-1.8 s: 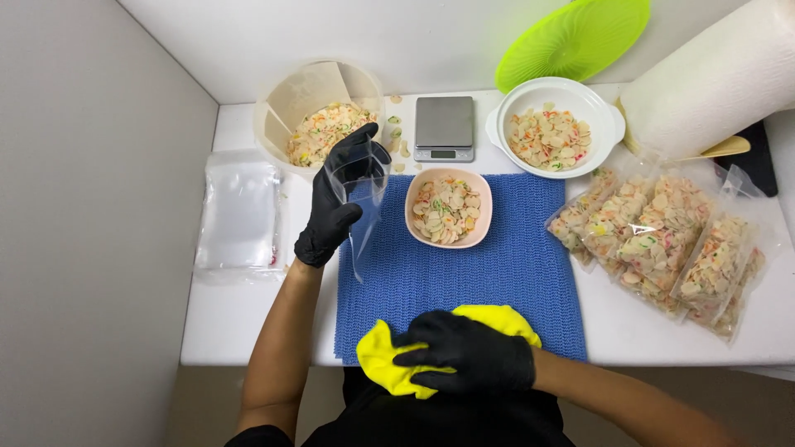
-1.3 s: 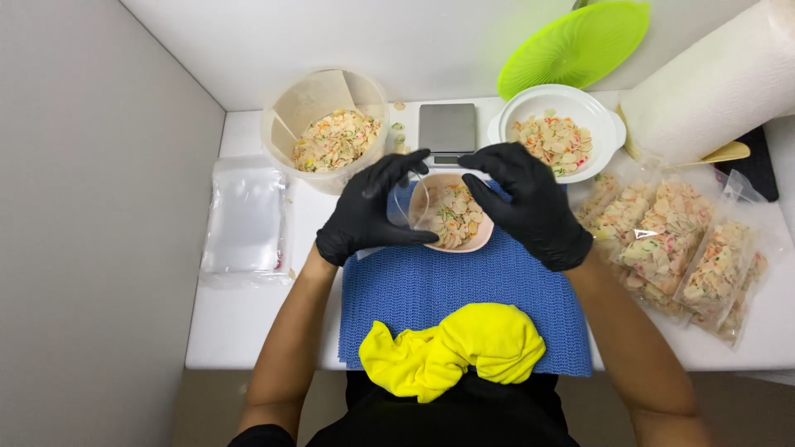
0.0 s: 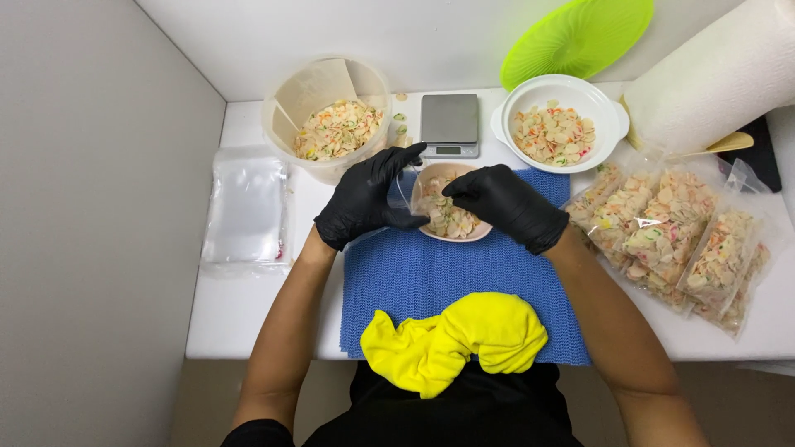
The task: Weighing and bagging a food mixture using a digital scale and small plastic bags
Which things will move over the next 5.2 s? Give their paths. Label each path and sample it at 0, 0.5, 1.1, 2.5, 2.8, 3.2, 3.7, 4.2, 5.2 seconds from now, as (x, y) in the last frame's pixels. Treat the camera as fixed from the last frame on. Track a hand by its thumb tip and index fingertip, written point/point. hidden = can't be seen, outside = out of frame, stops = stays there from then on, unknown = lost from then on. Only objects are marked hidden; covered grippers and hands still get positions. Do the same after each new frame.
clear plastic bag: (415, 196) (427, 195) (431, 192) (423, 187) (434, 188) (430, 193) stops
left hand: (429, 222)/(427, 147) (434, 224)/(431, 154) (445, 215)/(435, 151) (438, 207)/(427, 140) (443, 217)/(434, 146) stops
right hand: (452, 205)/(447, 193) (453, 196)/(451, 183) (444, 175)/(443, 161) (466, 186)/(464, 175) (450, 207)/(450, 200) (459, 172)/(460, 160) (451, 212)/(450, 202) (447, 179)/(449, 162) (438, 190)/(436, 168)

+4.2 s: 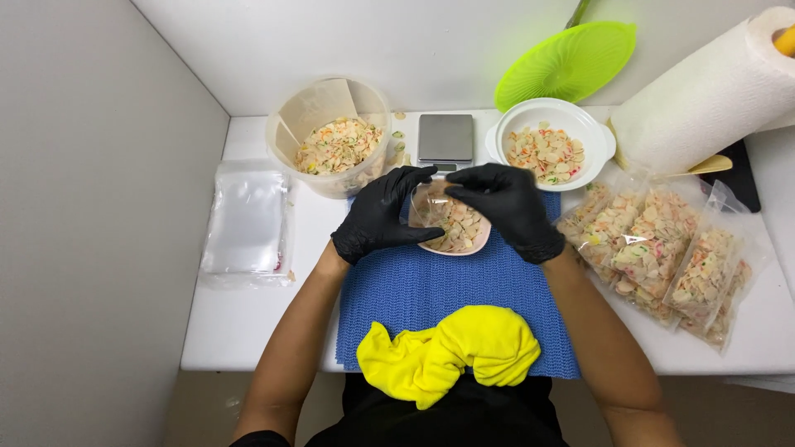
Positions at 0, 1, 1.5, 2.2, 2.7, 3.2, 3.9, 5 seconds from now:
right hand: (445, 193)/(447, 177) (436, 204)/(435, 183) (446, 226)/(444, 217) (459, 204)/(456, 188) (458, 211)/(449, 200) (456, 228)/(447, 211) (454, 197)/(451, 184) (450, 203)/(447, 192)

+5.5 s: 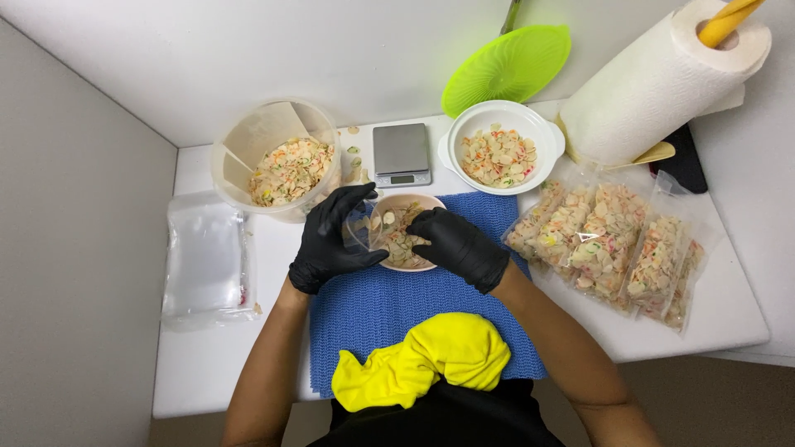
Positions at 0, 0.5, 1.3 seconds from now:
right hand: (412, 248)/(404, 232) (418, 224)/(410, 214) (407, 239)/(405, 233)

